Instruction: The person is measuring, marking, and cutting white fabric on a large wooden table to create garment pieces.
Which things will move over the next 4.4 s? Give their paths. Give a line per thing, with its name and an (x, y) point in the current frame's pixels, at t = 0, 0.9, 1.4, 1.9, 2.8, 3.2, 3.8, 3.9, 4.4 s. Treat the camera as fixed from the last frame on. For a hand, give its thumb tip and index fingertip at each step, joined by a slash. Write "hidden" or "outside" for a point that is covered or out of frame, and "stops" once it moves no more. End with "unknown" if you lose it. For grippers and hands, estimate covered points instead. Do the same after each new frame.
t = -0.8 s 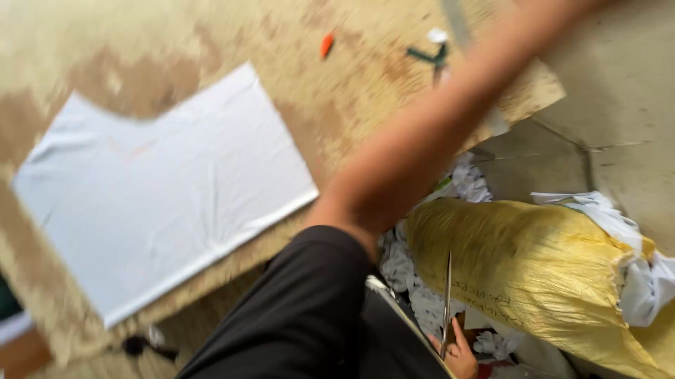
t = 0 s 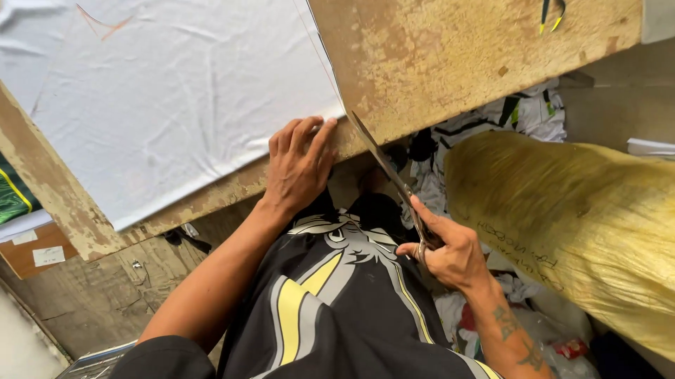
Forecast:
large metal scissors: (405, 193) (406, 181) (380, 182) (367, 186) (344, 150) (317, 112) (292, 73) (292, 68) (267, 25)
left hand: (333, 150)/(333, 121) (334, 145)/(337, 119) (333, 145)/(336, 119) (332, 145)/(335, 118) (303, 125)/(305, 93) (242, 8)/outside (240, 6)/outside stops
right hand: (400, 252)/(415, 203) (412, 241)/(419, 190) (368, 248)/(388, 197) (357, 249)/(381, 201) (340, 215)/(366, 167) (327, 186)/(346, 133) (313, 145)/(331, 96) (316, 144)/(330, 94) (296, 111)/(315, 58)

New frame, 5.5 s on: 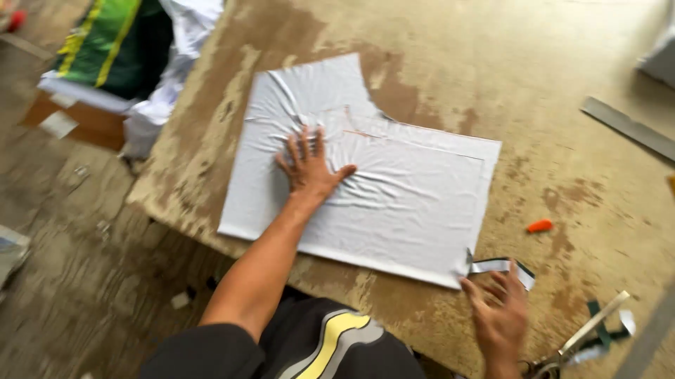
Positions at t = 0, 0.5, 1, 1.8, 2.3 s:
white fabric garment piece: (348, 179) (578, 214) hidden hidden hidden
green fabric with yellow stripes: (111, 44) (111, 44) (111, 44) (112, 3) (90, 16)
left hand: (356, 168)/(319, 129) (291, 196)/(292, 182) (99, 182)/(95, 175) (80, 58)/(84, 67) (132, 100)/(141, 90)
right hand: (462, 282)/(511, 258) (505, 258)/(525, 228) (380, 213)/(398, 185) (164, 77)/(188, 62) (167, 39)/(208, 45)

